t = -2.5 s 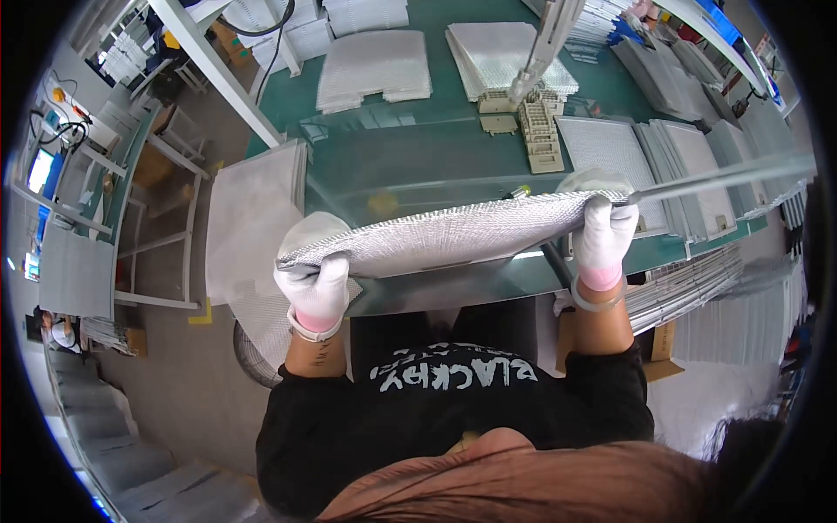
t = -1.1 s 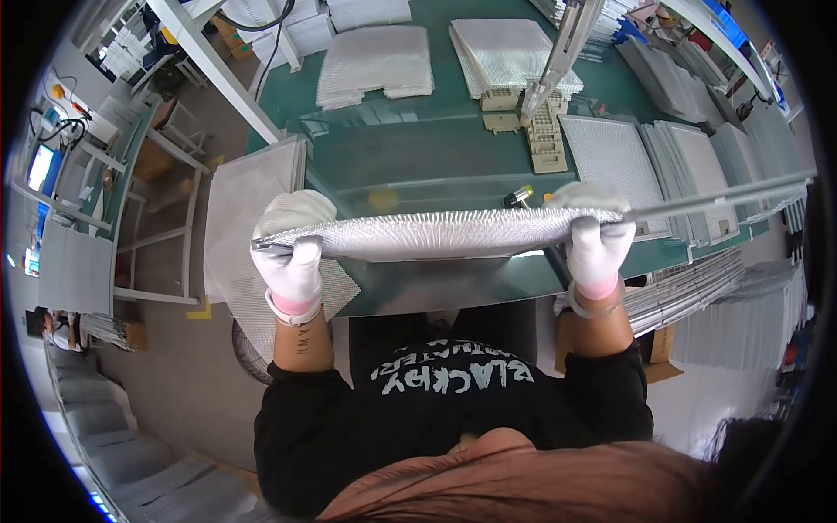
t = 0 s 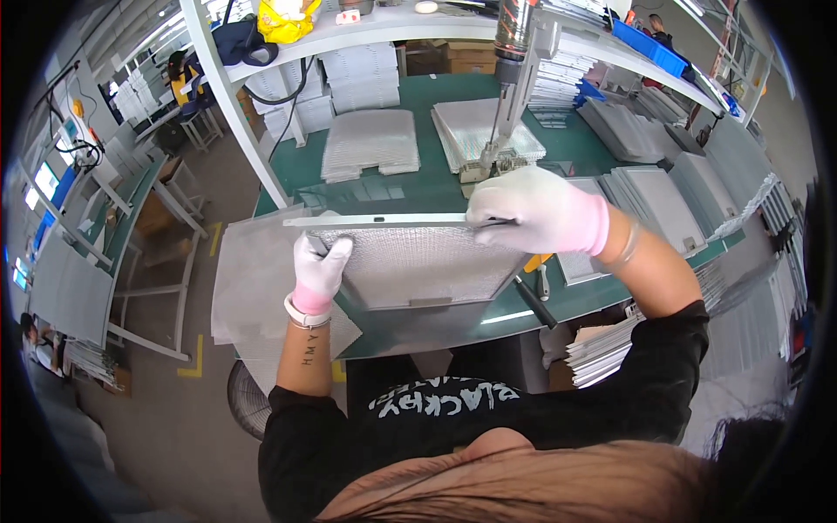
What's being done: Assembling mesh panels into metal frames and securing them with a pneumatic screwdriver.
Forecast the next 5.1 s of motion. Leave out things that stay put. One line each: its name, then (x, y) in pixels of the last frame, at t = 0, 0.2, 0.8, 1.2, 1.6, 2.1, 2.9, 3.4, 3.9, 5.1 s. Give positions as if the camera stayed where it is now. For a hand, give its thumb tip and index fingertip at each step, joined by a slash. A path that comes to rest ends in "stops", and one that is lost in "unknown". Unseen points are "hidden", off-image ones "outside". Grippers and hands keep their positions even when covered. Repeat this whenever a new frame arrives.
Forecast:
metal-framed mesh panel: (418, 261) (413, 265) (410, 255) (406, 253) (412, 255) (421, 263) (401, 229) (418, 223) (421, 221) (415, 225)
black-handled mallet: (528, 295) (528, 295) (528, 295) (528, 295) (528, 295) (528, 295) (541, 284) (676, 206) (587, 232) (519, 297)
left hand: (348, 238)/(346, 226) (356, 246)/(351, 239) (363, 226)/(311, 207) (335, 226)/(319, 207) (338, 225)/(318, 207) (350, 234)/(329, 214) (509, 248)/(527, 244) (528, 235)/(527, 185) (527, 227)/(526, 182) (533, 234)/(507, 238)
right hand: (497, 227)/(451, 207) (471, 229)/(439, 220) (453, 226)/(399, 204) (450, 218)/(396, 199) (443, 218)/(398, 200) (398, 234)/(389, 208) (548, 284)/(548, 271) (649, 271)/(667, 220) (618, 283)/(622, 237) (525, 278)/(521, 246)

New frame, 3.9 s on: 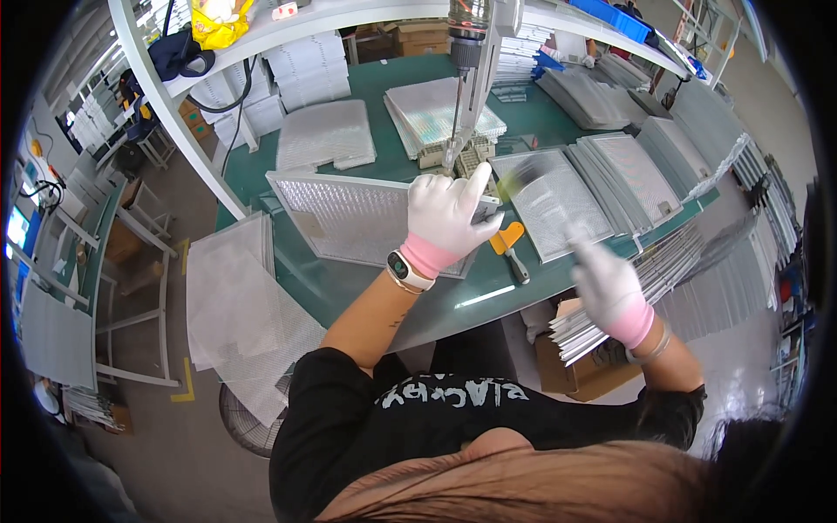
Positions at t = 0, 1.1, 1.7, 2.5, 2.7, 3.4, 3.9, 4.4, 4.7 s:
metal-framed mesh panel: (377, 220) (370, 226) (370, 222) (369, 218) (369, 217) (366, 224) (368, 234) (337, 303) (383, 304)
black-handled mallet: (556, 216) (491, 285) (475, 280) stops
orange and black power screwdriver: (471, 29) (471, 29) (523, 32) (574, 41) (543, 52) (555, 101) (541, 45) (467, 0) (467, 0)
left hand: (491, 211)/(484, 165) (498, 219)/(470, 227) (490, 212)/(475, 219) (494, 211)/(474, 206) (487, 220)/(482, 197) (484, 230)/(478, 199) (491, 240)/(480, 214) (235, 302)/(259, 303) (228, 226)/(257, 248)
right hand: (595, 261)/(594, 213) (496, 261)/(488, 229) outside outside (576, 15)/(561, 7) (567, 60)/(556, 48) outside (571, 145)/(582, 114) (483, 258)/(476, 233)

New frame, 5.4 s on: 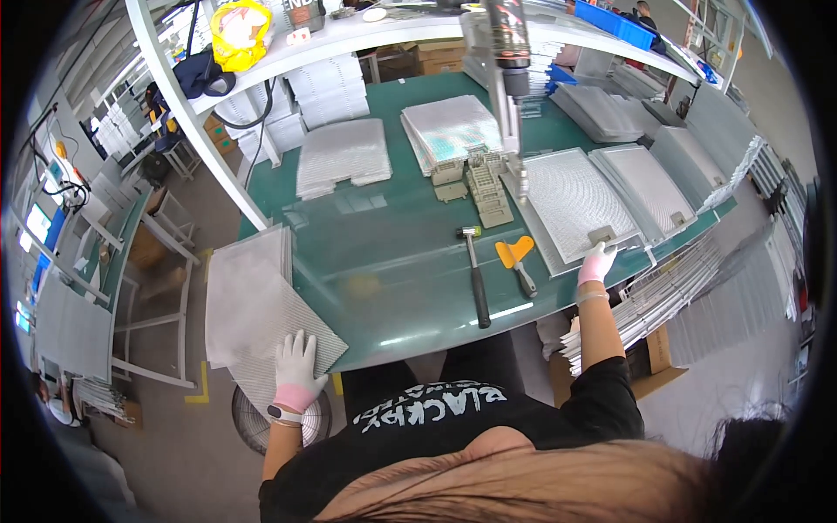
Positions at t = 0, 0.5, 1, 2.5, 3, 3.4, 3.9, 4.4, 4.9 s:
metal-framed mesh panel: (575, 204) (566, 216) stops
notched fine mesh sheet: (277, 333) (289, 266) (360, 277) (344, 278) stops
notched coarse mesh sheet: hidden hidden (338, 152) (328, 156) (348, 192) (335, 158) (298, 162) (352, 240) (419, 245)
left hand: (325, 373)/(310, 336) (310, 335)/(310, 301) (412, 330)/(409, 316) (283, 179)/(280, 170) (304, 191)/(310, 197) (294, 179)/(297, 175) (265, 192)/(266, 186) (318, 314)/(322, 300) (315, 316)/(316, 305)
right hand: (604, 241)/(613, 241) (588, 257)/(607, 256) (438, 321)/(426, 296) (430, 315)/(427, 288) (431, 313)/(428, 286) (430, 314)/(426, 287) (429, 313)/(425, 286) (441, 265)/(446, 229) (492, 247)/(488, 229)

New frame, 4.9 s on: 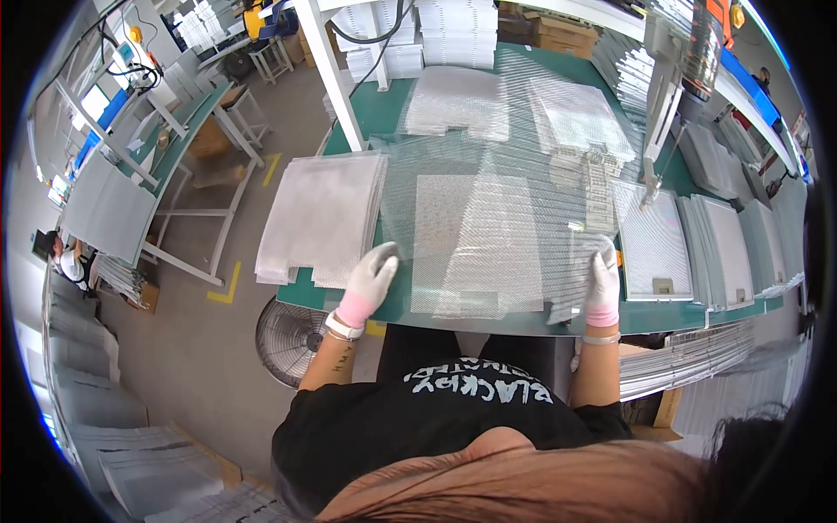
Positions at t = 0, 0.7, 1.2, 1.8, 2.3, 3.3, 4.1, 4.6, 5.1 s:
notched coarse mesh sheet: (530, 222) (542, 234) (534, 237) (506, 229) (475, 235) (475, 242) stops
notched coarse mesh sheet: (445, 209) (446, 205) (408, 171) (325, 221) (317, 220) stops
shiny notched mesh sheet: hidden hidden hidden (574, 115) (574, 115) (574, 115) (583, 113) (568, 113) (585, 94)
left hand: (395, 260)/(398, 248) (386, 204)/(357, 176) (340, 189)/(336, 155) (305, 249)/(298, 229) (432, 279)/(406, 247) (426, 287)/(419, 250) (438, 290)/(420, 250) (432, 306)/(411, 269) (437, 306)/(421, 272)
right hand: (595, 251)/(595, 231) (607, 279)/(606, 259) (602, 274)/(600, 253) (580, 262)/(579, 243) (522, 263)/(546, 229) (535, 218)/(553, 205) (577, 146)/(600, 133) (584, 150)/(603, 141) (616, 121)/(620, 116)

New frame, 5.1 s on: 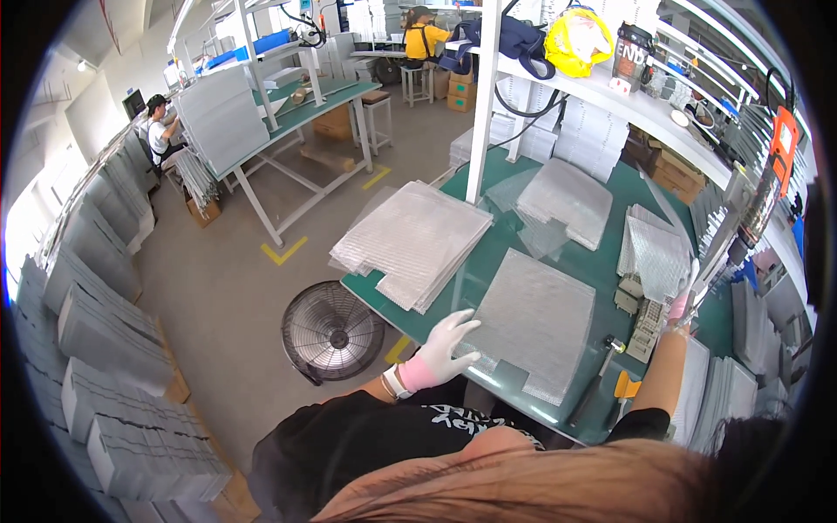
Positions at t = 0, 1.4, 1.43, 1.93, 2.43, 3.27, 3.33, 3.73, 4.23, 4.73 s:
shiny notched mesh sheet: (674, 235) (542, 319) (542, 320) (544, 331) (544, 331) (526, 343) (526, 343) (524, 345) stops
gray plastic latch: hidden hidden hidden hidden (642, 334) (484, 418) (485, 418) (491, 413) (486, 409) (486, 408)
left hand: (479, 358)/(482, 323) (491, 345)/(487, 305) (491, 344)/(486, 305) (490, 336)/(490, 297) (477, 402)/(488, 380) (469, 388)/(477, 394) (468, 388)/(476, 393) (469, 392)/(476, 398) (474, 404)/(476, 408) (473, 400)/(478, 406)
right hand: (689, 269)/(694, 266) (556, 378)/(578, 363) (556, 377)/(577, 362) (592, 354)/(603, 353) (642, 352)/(647, 346) (482, 421)/(480, 405) (485, 419)/(483, 404) (494, 417)/(491, 408) (492, 413)/(489, 410) (511, 415)/(502, 417)

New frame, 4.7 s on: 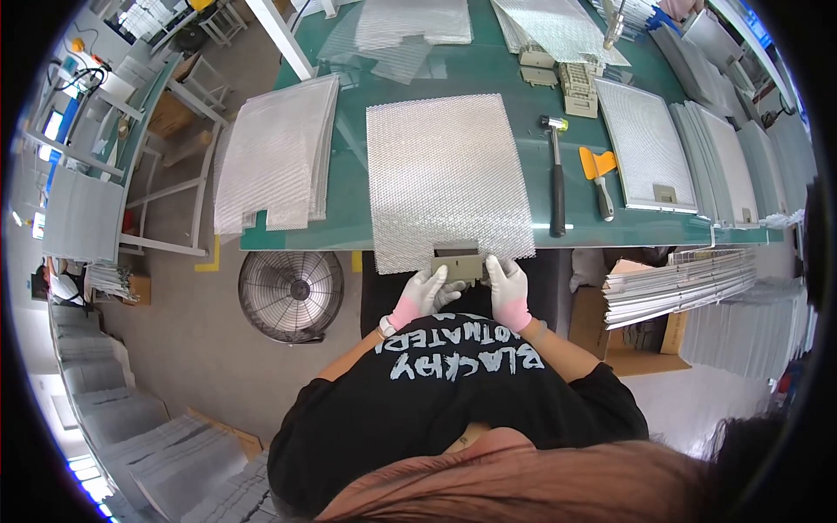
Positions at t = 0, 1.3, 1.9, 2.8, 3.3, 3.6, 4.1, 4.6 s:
shiny notched mesh sheet: (447, 179) (470, 207) (473, 216) (476, 202) (509, 167) stops
gray plastic latch: (458, 268) (509, 286) (516, 287) (515, 226) stops
long metal frame strip: hidden hidden hidden hidden hidden hidden (671, 303) (598, 255)
left hand: (441, 266)/(453, 267) (503, 262)/(514, 226) (497, 267)/(511, 237) (361, 164)/(376, 160) (456, 247)/(455, 200) (479, 260)/(485, 221) (504, 291)/(523, 262) (427, 227)/(459, 228)
right hand: (489, 257)/(483, 263) (505, 274)/(494, 286) (511, 269)/(504, 268) (512, 191)/(535, 179) (586, 197)/(599, 181) (642, 284)/(658, 286) (634, 308)/(628, 315) (611, 266)/(605, 268)

